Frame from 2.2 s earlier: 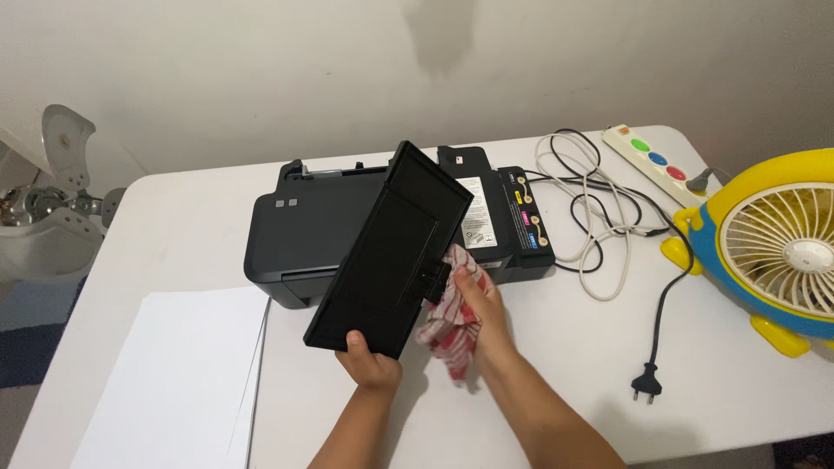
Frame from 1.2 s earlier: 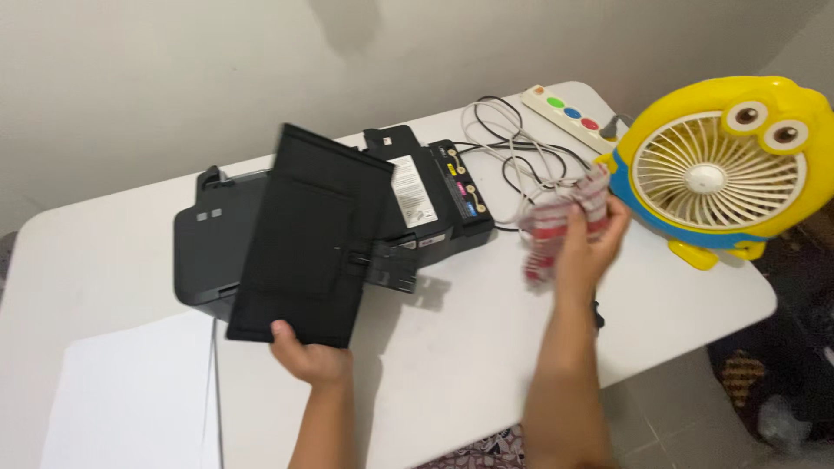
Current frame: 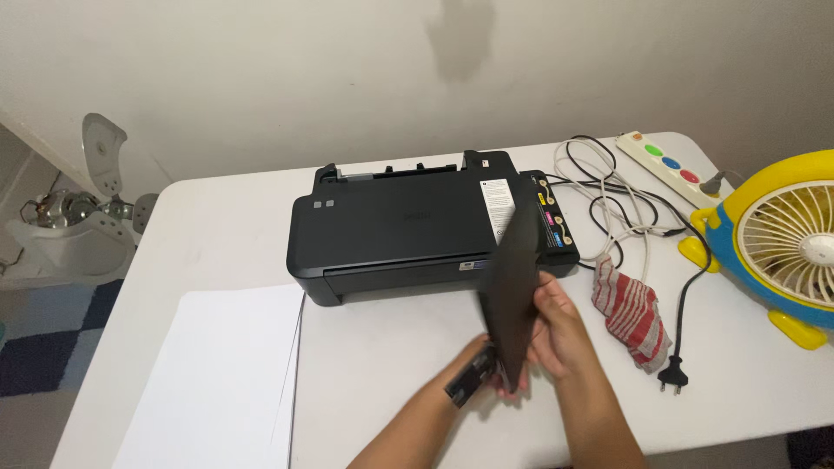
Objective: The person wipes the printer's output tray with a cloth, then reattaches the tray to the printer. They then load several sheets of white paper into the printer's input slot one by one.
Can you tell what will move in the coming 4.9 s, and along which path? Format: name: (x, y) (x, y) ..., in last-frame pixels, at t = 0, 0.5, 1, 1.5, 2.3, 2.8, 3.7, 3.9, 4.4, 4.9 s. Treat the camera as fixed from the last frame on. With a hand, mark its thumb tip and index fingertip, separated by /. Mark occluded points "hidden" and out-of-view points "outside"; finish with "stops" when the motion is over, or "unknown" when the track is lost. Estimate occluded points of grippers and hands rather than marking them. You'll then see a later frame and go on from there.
black plastic printer tray: (513, 284) (483, 297) (415, 213) (398, 95) (392, 100) (394, 106) (397, 127) (398, 129) (393, 128) (389, 133)
left hand: (507, 317)/(527, 347) (404, 300)/(411, 274) (351, 228)/(343, 206) (355, 120)/(334, 93) (350, 127)/(325, 99) (353, 131)/(330, 108) (359, 149)/(342, 144) stops
right hand: (540, 290)/(528, 279) (536, 273)/(547, 252) (492, 225)/(501, 174) (452, 111)/(461, 85) (449, 124)/(461, 86) (445, 127)/(464, 96) (447, 147)/(458, 140) (449, 148)/(458, 139) (434, 122)/(453, 84) (392, 87)/(391, 94)

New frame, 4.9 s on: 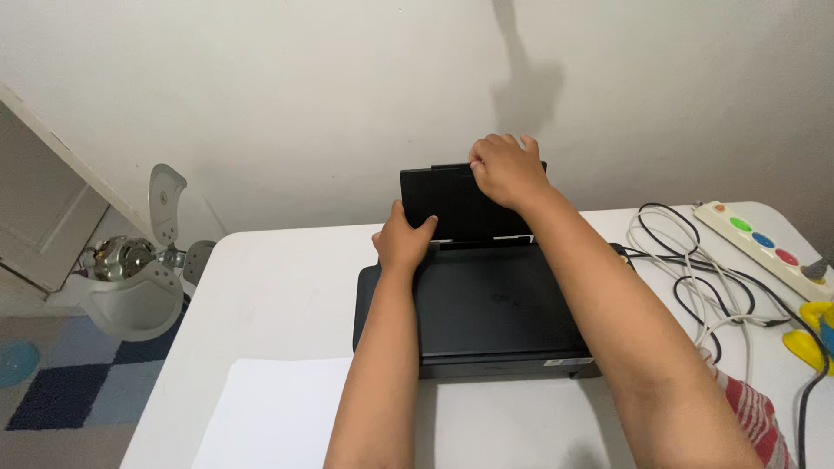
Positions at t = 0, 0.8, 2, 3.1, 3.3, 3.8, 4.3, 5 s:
black printer: (498, 305) (498, 305) (498, 305) (498, 305) (498, 305) (498, 305) (506, 313) (511, 335)
left hand: (435, 220)/(414, 214) (433, 220)/(410, 209) (424, 215)/(410, 207) (378, 211)/(375, 205) (394, 206)/(388, 200) (416, 315)/(386, 270) (395, 339)/(372, 318) (388, 355)/(364, 331)
right hand: (478, 161)/(474, 166) (478, 132)/(477, 132) (476, 130)/(476, 135) (526, 288)/(540, 248) (534, 279)/(556, 244) (571, 318)/(591, 276) (609, 330)/(625, 298) (625, 356)/(640, 320)

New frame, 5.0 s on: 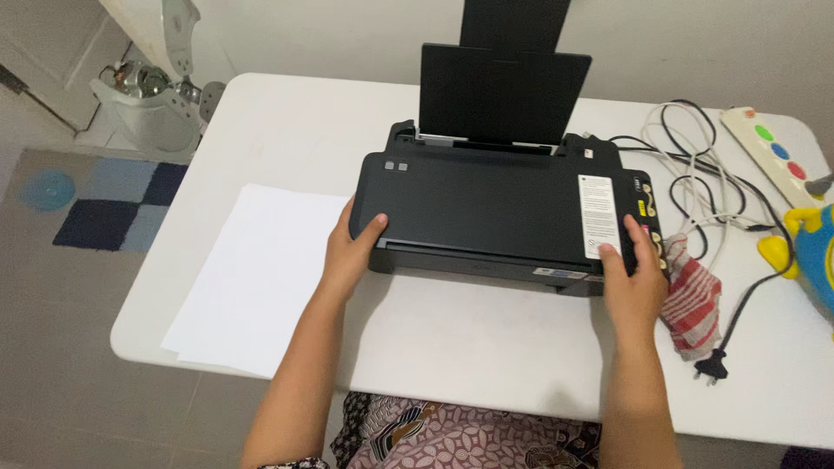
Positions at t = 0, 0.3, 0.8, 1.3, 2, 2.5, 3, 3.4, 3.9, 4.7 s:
stack of white paper: (258, 280) (258, 280) (282, 272) (274, 272) (281, 289) (276, 311) (289, 321) (207, 225) (201, 186) (217, 206)
left hand: (384, 216)/(364, 194) (353, 215)/(335, 191) (213, 283)/(167, 264) (218, 290)/(173, 265) (223, 328)/(191, 313) (212, 347)/(227, 334) (248, 374)/(241, 350) (173, 278)/(142, 239) (184, 266)/(153, 259) (202, 274)/(191, 267)
right hand: (605, 249)/(629, 219) (602, 256)/(644, 225) (343, 337)/(355, 291) (312, 323)/(337, 289) (352, 317)/(354, 294) (361, 321)/(361, 303) (353, 325)/(360, 307) (289, 238)/(283, 191) (296, 230)/(315, 201) (306, 236)/(333, 205)

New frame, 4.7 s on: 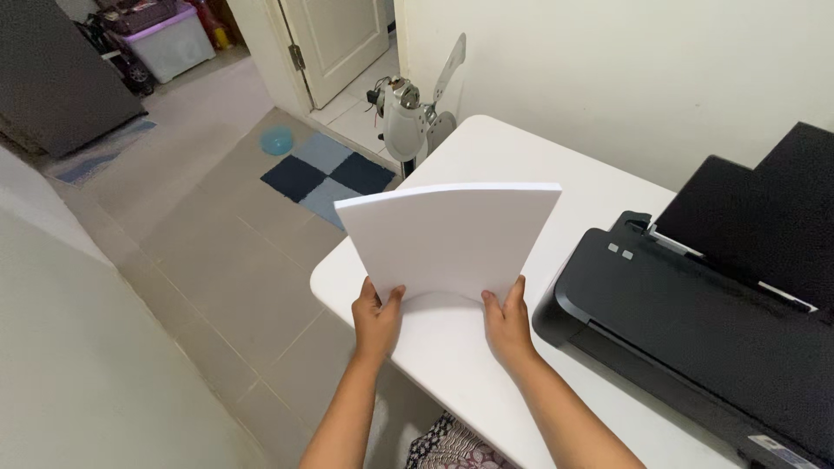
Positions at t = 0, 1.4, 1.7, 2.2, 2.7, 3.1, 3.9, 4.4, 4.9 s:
stack of white paper: (447, 244) (441, 300) (442, 296) (444, 305) stops
white paper sheet: hidden hidden hidden hidden (457, 291) (514, 336) outside outside outside
left hand: (400, 288)/(393, 277) (409, 348)/(376, 327) (434, 356)/(411, 318) (432, 386)/(454, 347) (429, 366)/(444, 340) (478, 423)/(501, 406) (754, 208)/(739, 167) (737, 235)/(737, 202) (730, 239)/(730, 198)
right hand: (486, 294)/(518, 277) (484, 345)/(517, 328) (485, 339)/(509, 328) (488, 331)/(510, 333) (505, 329)/(510, 324) (563, 290)/(530, 291) outside outside outside

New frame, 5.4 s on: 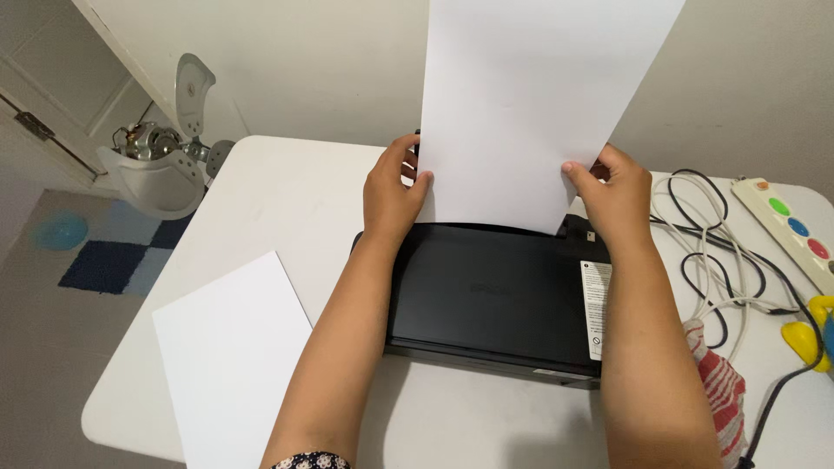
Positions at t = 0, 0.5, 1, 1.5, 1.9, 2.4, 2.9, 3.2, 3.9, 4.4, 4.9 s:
white paper sheet: (524, 98) (530, 99) (527, 102) (523, 107) (511, 130) (510, 136) (512, 134) (514, 134) (510, 134) (509, 137) (499, 140)
left hand: (430, 176)/(419, 138) (427, 173)/(421, 139) (428, 172)/(420, 155) (425, 179)/(418, 166) (426, 195)/(414, 195) (424, 206)/(410, 206) (413, 208)/(409, 206) (411, 209)/(410, 207) (417, 207)/(411, 207) (423, 206)/(411, 209) (378, 191)/(364, 178)
right hand: (566, 166)/(574, 157) (571, 163)/(580, 160) (571, 166)/(579, 165) (565, 168)/(574, 161) (556, 197)/(576, 200) (556, 214)/(580, 209) (559, 218)/(577, 217) (561, 220)/(578, 218) (568, 222)/(577, 216) (566, 218)/(577, 219) (564, 209)/(579, 207)

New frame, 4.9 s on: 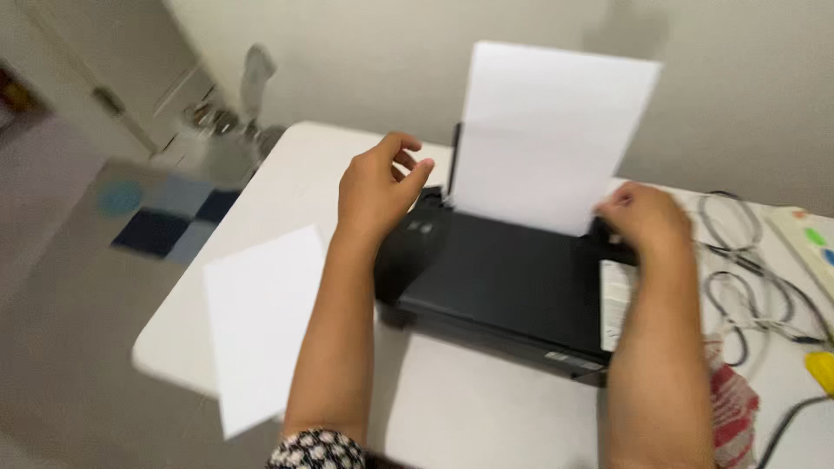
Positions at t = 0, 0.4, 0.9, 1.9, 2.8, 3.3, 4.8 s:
white paper sheet: (545, 137) (513, 138) (513, 138) (513, 138) (513, 138) (513, 138) hidden
white paper sheet: hidden hidden hidden (178, 264) (584, 71) (562, 97) (551, 136)
left hand: (425, 172)/(412, 159) (314, 389)/(291, 334) (311, 400)/(293, 348) (148, 330)/(149, 317) (456, 121)/(436, 82) (462, 143)/(466, 107) (468, 149)/(472, 116)
right hand: (598, 213)/(613, 213) (590, 163)/(597, 168) (413, 281)/(419, 262) (432, 260)/(434, 245) (629, 135)/(631, 119) (609, 145)/(613, 136) (581, 177)/(649, 150)

